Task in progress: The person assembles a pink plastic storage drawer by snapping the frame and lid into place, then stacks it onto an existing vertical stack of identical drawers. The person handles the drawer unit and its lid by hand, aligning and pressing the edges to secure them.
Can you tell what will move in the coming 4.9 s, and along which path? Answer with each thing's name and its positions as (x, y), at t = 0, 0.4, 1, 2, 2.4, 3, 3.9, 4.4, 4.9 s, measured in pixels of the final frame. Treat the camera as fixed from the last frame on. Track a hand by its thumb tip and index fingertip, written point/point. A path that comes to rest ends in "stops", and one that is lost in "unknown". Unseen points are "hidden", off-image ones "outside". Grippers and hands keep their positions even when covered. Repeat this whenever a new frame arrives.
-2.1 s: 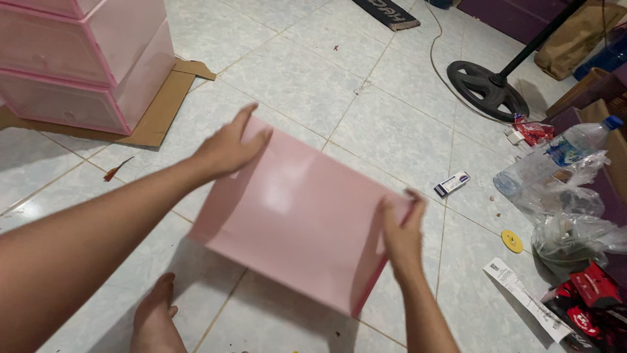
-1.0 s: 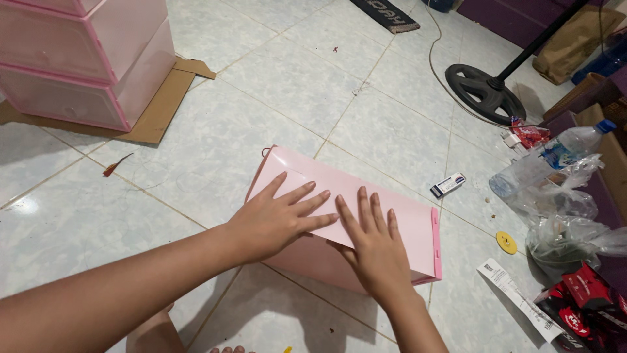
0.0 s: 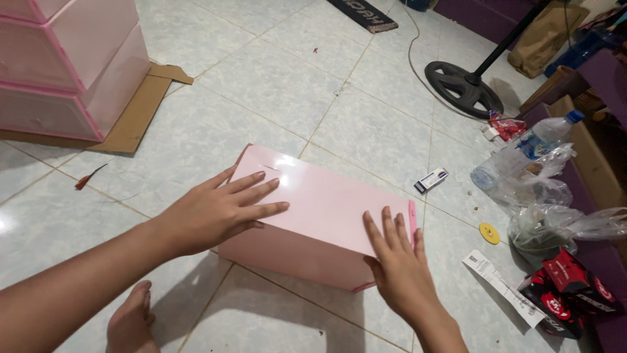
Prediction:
pink plastic storage drawer box: (316, 220) (314, 216) (300, 240) (339, 249) (387, 262) (363, 227) (317, 246) (316, 235) (320, 239)
left hand: (259, 225)/(286, 206) (243, 214)/(267, 196) (277, 171)/(273, 166) (298, 187)/(294, 189) (328, 222)/(328, 223) (342, 176)/(337, 168) (318, 165)/(325, 134) (260, 194)/(250, 189) (248, 192)/(257, 199)
right hand: (366, 259)/(364, 212) (370, 257)/(362, 208) (349, 255)/(364, 227) (380, 204)/(384, 187) (342, 257)/(329, 205) (451, 197)/(460, 134) (407, 244)/(404, 215) (387, 238)/(393, 234) (406, 243)/(401, 228)

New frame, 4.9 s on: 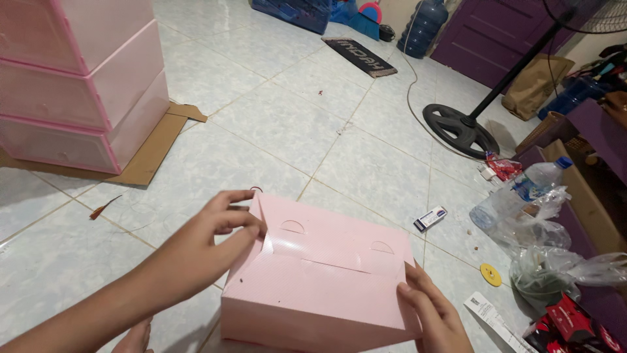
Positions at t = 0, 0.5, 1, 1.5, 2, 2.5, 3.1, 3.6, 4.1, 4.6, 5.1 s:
pink plastic storage drawer box: (321, 279) (320, 274) (306, 276) (312, 279) (316, 272) (320, 273) (322, 281) (317, 273) (318, 284) (314, 265) (308, 257)
left hand: (255, 234)/(262, 239) (255, 233)/(250, 211) (244, 232)/(258, 232) (244, 238)/(258, 229) (189, 176)/(174, 177) (222, 301)/(231, 251) (323, 275)/(341, 199) (266, 210)/(254, 170) (304, 237)/(311, 194) (261, 205)/(252, 200) (261, 188)/(248, 179)
right hand: (406, 285)/(401, 269) (410, 287)/(405, 261) (356, 268)/(362, 233) (264, 299)/(291, 227) (271, 306)/(296, 221) (275, 304)/(299, 221) (278, 295)/(304, 234) (302, 274)/(306, 258) (341, 258)/(347, 238) (373, 261)/(385, 264) (389, 259)/(403, 244)

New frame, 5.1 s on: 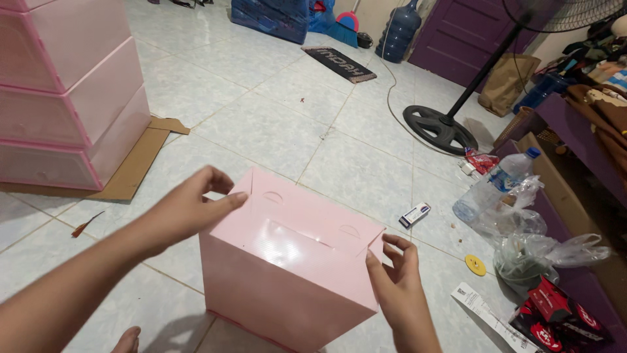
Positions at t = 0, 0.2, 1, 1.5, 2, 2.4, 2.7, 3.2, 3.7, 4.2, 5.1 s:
pink plastic storage drawer box: (292, 260) (291, 265) (302, 264) (301, 271) (293, 250) (287, 272) (288, 271) (315, 249) (314, 246) (311, 246) (291, 292)
left hand: (242, 195)/(230, 187) (246, 183)/(229, 207) (252, 199)/(233, 203) (270, 236)/(256, 180) (256, 190)/(233, 161) (249, 219)/(229, 204) (240, 230)/(243, 218) (258, 242)/(277, 236) (249, 256)/(263, 227) (249, 239)/(261, 219) (276, 214)/(277, 222)
right hand: (371, 257)/(384, 242) (379, 253)/(374, 258) (399, 267)/(397, 242) (392, 261)/(392, 241) (371, 258)/(387, 239) (378, 291)/(390, 286) (348, 323)/(365, 303) (328, 319)/(341, 287) (329, 273)/(332, 240) (330, 269)/(332, 240) (389, 262)/(390, 264)

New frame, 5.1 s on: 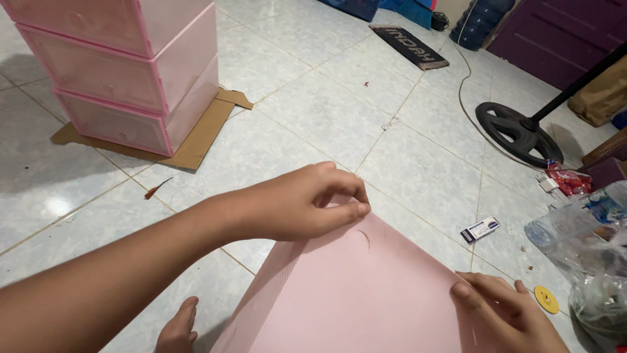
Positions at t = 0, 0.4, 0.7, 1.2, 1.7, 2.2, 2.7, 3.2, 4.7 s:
pink plastic storage drawer box: (353, 294) (353, 287) (323, 292) (305, 291) (304, 290) (318, 298) (373, 264) (371, 266) (364, 262)
left hand: (364, 215)/(358, 221) (361, 199)/(358, 209) (369, 202)/(359, 206) (363, 207)/(350, 214) (362, 210)/(350, 219) (390, 230)/(391, 219) (333, 224)/(333, 169) (322, 215)/(348, 165) (333, 218)/(338, 171)
right hand: (460, 281)/(456, 282) (461, 274)/(457, 272) (401, 278)/(406, 241) (337, 282)/(357, 227) (340, 275)/(359, 238) (390, 234)/(392, 221) (461, 267)/(454, 263) (445, 270)/(487, 236) (420, 263)/(466, 240)

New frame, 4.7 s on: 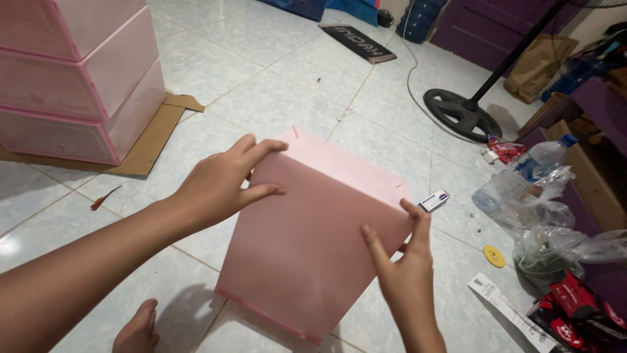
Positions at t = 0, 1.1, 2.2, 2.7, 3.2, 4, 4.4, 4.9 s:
pink plastic storage drawer box: (313, 235) (323, 217) (334, 210) (348, 229) (345, 227) (331, 218) (318, 162) (290, 11)
left hand: (280, 199)/(280, 153) (298, 215)/(321, 184) (278, 224)/(280, 183) (321, 230)/(334, 205) (308, 232)/(331, 208) (287, 225)/(308, 202) (277, 143)/(282, 110) outside
right hand: (364, 228)/(404, 202) (340, 223)/(343, 196) (411, 222)/(413, 204) (412, 244)/(439, 217) (393, 259)/(408, 239) (325, 237)/(324, 203) (339, 164)/(333, 136) outside

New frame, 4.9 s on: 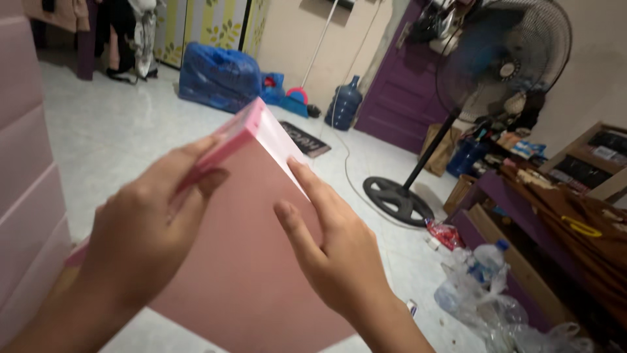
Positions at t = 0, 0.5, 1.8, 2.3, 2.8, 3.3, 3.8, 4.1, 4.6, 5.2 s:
pink plastic storage drawer box: (250, 245) (315, 170) (346, 249) (400, 258) (419, 235) (403, 208) (363, 238) (371, 234) (461, 221) (429, 191)
left hand: (208, 179)/(208, 139) (268, 103)/(262, 46) (390, 192)/(391, 190) (425, 190)/(430, 161) (390, 148)/(358, 125) (373, 115)/(360, 105) (434, 187)/(420, 181) (457, 186)/(451, 174) (392, 165)/(360, 124) (362, 184)/(350, 167)
right hand: (288, 205)/(297, 162) (418, 118)/(404, 106) (426, 215)/(416, 200) (472, 220)/(462, 213) (500, 224)/(491, 213) (493, 223)/(480, 204) (447, 213)/(429, 190) (437, 217)/(423, 197) (575, 234)/(531, 224) (509, 239)/(496, 225)

